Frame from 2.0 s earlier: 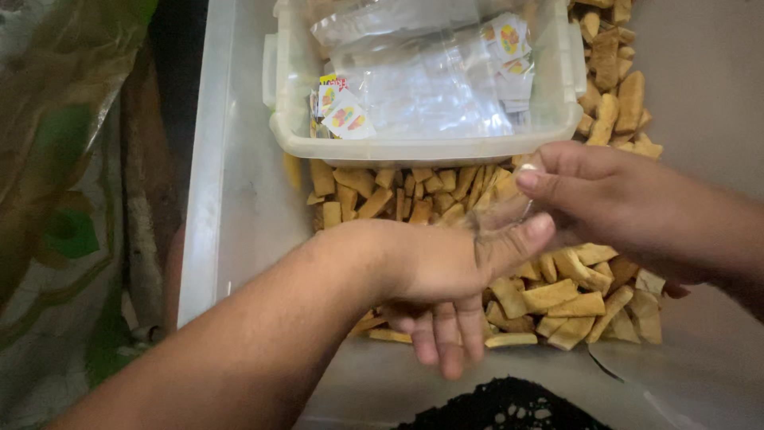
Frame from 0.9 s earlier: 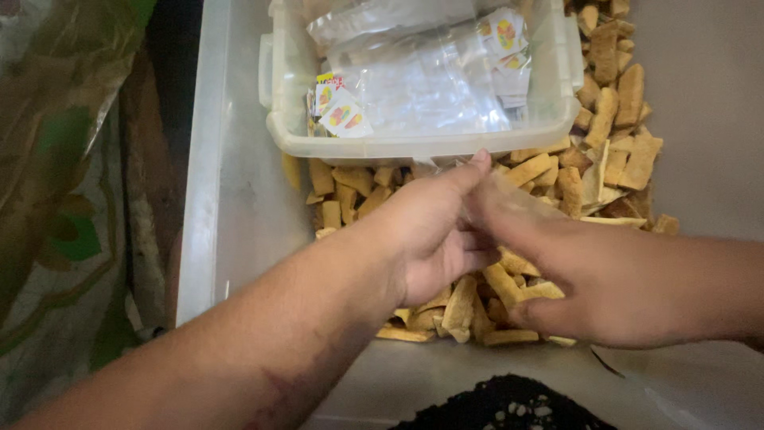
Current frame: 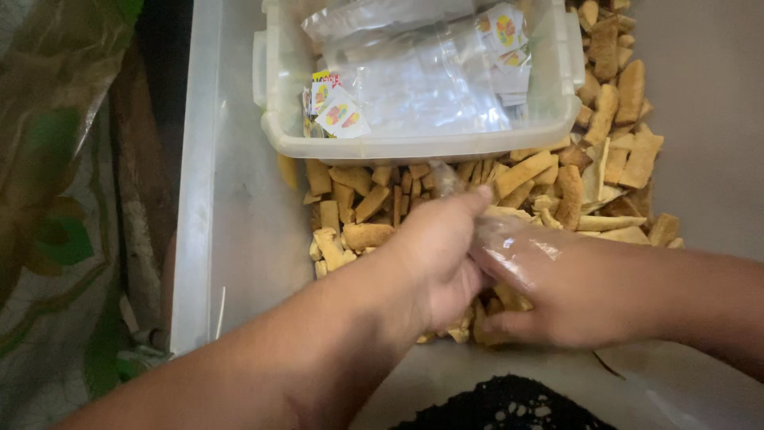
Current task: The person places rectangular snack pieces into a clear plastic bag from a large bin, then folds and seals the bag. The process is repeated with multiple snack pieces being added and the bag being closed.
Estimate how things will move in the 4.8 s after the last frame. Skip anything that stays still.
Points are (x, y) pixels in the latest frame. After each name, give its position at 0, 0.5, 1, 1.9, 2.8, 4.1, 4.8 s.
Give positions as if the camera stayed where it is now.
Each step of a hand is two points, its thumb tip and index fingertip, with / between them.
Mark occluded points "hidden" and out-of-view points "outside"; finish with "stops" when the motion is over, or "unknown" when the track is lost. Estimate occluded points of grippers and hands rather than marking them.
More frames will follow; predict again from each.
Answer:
clear plastic bag: (495, 233) (467, 218) (482, 213) (475, 220) (502, 232) (473, 221) (463, 213)
left hand: (493, 182)/(513, 195) (453, 165)/(476, 177) (458, 168)/(483, 178) (444, 171)/(469, 181) (515, 195)/(526, 204) (435, 179)/(456, 186) (452, 186)/(466, 183)
right hand: (487, 329)/(464, 264) (478, 323)/(435, 228) (497, 311)/(446, 223) (477, 334)/(432, 216) (451, 319)/(445, 203) (572, 318)/(508, 274) (507, 302)/(483, 257)

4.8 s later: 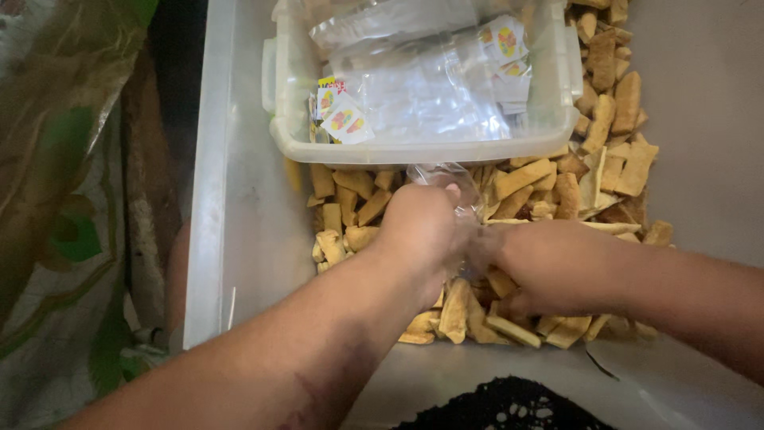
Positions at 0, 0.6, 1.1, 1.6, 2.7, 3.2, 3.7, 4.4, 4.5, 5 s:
clear plastic bag: (463, 217) (476, 225) (477, 220) (476, 221) (480, 232) (470, 229) (471, 227) (472, 229) stops
bunch of rectangular yellow snack pieces: hidden hidden hidden hidden (540, 186) (562, 191) (527, 240) (508, 240) stops
left hand: (453, 191)/(467, 188) (456, 190)/(470, 185) (450, 184)/(466, 179) (438, 178)/(454, 185) (463, 218)/(476, 220) (454, 226)/(472, 224) (453, 224)/(476, 220) (464, 221)/(484, 216) (461, 223)/(480, 218) (461, 224)/(476, 214)
right hand: (505, 305)/(483, 260) (562, 315)/(561, 288) (561, 292)/(559, 284) (582, 231)/(559, 214) (552, 202)/(554, 174) (577, 219)/(580, 182) (529, 244)/(521, 218) (509, 254)/(491, 215) (506, 250)/(494, 210) (511, 256)/(504, 220)

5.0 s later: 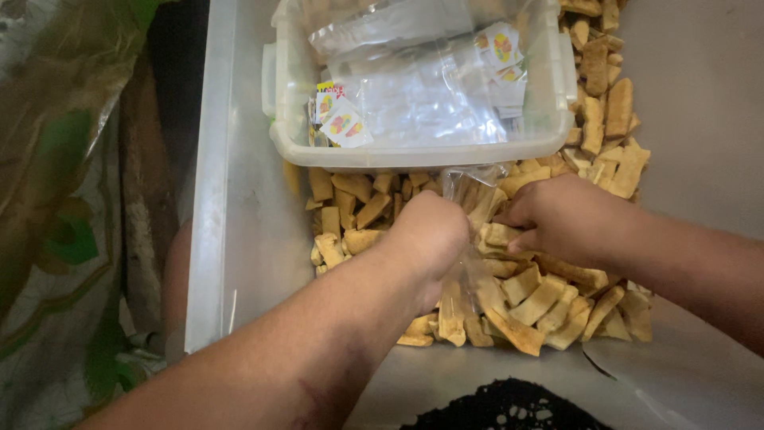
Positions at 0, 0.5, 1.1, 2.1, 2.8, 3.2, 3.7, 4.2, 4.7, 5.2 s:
clear plastic bag: (474, 233) (479, 226) (474, 231) (477, 229) (477, 229) (478, 230) (477, 229) (513, 240) (542, 255) (534, 248)
bunch of rectangular yellow snack pieces: (504, 238) (505, 240) (532, 256) (459, 338) (462, 338) (460, 340) (458, 339) (470, 352) hidden hidden
left hand: (460, 226)/(474, 217) (464, 224)/(481, 211) (465, 202)/(475, 213) (472, 209)/(484, 206) (475, 208)/(485, 207) (474, 208)/(487, 204) (474, 209)/(488, 206) (508, 247)/(532, 234) (519, 272)/(512, 272) (509, 266)/(500, 271)
right hand: (508, 258)/(501, 223) (509, 256)/(503, 224) (546, 278)/(530, 263) (467, 359)/(440, 319) (452, 364)/(443, 322) (456, 367)/(448, 323) (460, 362)/(449, 323) (484, 373)/(454, 329) unknown

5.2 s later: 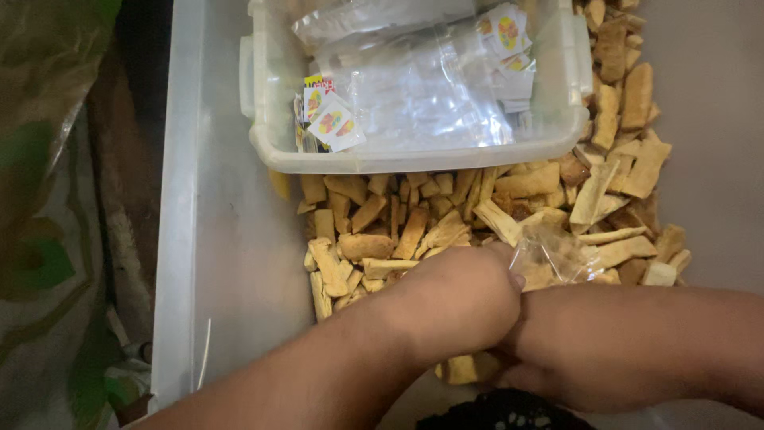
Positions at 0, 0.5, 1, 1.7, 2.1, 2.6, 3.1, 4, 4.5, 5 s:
clear plastic bag: (543, 260) (535, 250) (537, 248) (483, 242) (428, 224) (422, 217) (421, 218) (431, 218) (509, 255) (507, 315)
bunch of rectangular yellow snack pieces: hidden hidden (489, 370) (592, 247) (588, 208) (619, 208) (532, 238) (564, 276) (578, 285) (559, 348)
left hand: (515, 282)/(505, 283) (528, 260)/(522, 279) (522, 264)/(525, 281) (461, 200)/(489, 199) (386, 175)/(414, 167) (364, 206)/(411, 208) (426, 203)/(463, 206) (489, 228)/(532, 241) (504, 294)/(450, 283) (531, 283)/(551, 262)

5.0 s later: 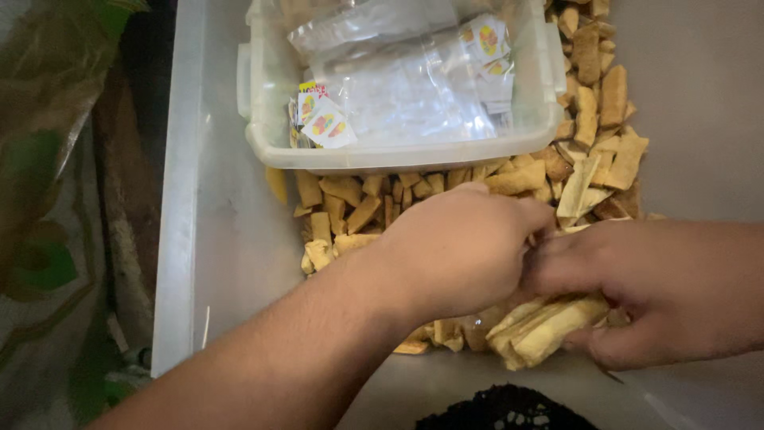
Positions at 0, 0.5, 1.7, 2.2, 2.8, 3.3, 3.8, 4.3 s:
clear plastic bag: (495, 299) (485, 295) (469, 289) (483, 271) (503, 282) (519, 291) (510, 290) (516, 293)
bunch of rectangular yellow snack pieces: (547, 328) (552, 311) (539, 217) (535, 216) (524, 263) (515, 300) (478, 307) (496, 298)
left hand: (515, 264)/(534, 245) (514, 244)/(493, 245) (508, 242)/(511, 214) (534, 235)/(531, 189) (595, 271)/(636, 195) (555, 240)/(523, 222) (535, 207)/(527, 218) (557, 210)/(533, 212)
right hand: (580, 345)/(510, 311) (582, 333)/(516, 306) (541, 253)/(522, 193) (538, 245)/(522, 186) (530, 269)/(495, 249) (546, 277)/(513, 247) (508, 312)/(501, 288) (498, 309)/(487, 295)

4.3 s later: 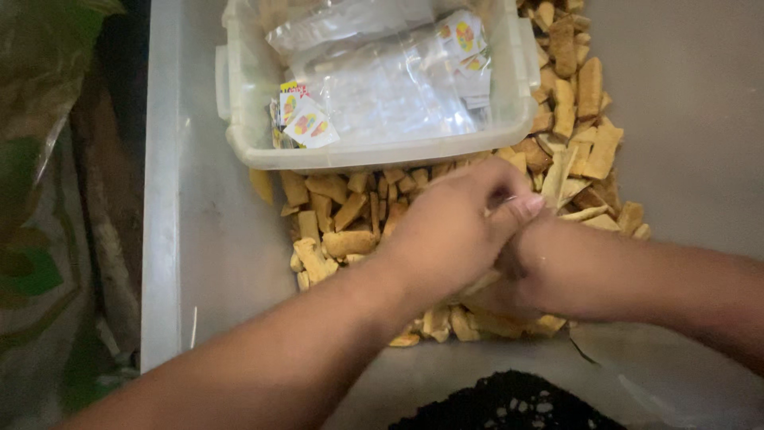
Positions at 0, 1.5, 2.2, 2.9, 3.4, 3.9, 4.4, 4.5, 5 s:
clear plastic bag: (495, 281) (531, 199) (519, 210) (521, 187) (499, 199) (515, 202) (504, 191) (504, 190) (504, 198)
bunch of rectangular yellow snack pieces: (477, 287) (481, 220) (467, 211) (461, 216) (446, 227) (466, 223) (457, 206) (454, 204) (455, 212)
left hand: (532, 200)/(511, 202) (474, 200)/(489, 199) (476, 194)/(488, 189) (449, 173)/(468, 183) (440, 183)/(454, 182) (442, 171)/(460, 187) (434, 163)/(457, 177) (435, 158)/(457, 171) (447, 158)/(456, 185)
right hand: (479, 297)/(469, 284) (535, 224)/(528, 212) (502, 247)/(517, 241) (526, 195)/(523, 170) (480, 220)/(486, 199) (514, 202)/(495, 179) (500, 205)/(495, 189) (496, 203)/(498, 188) (477, 221)/(456, 180)

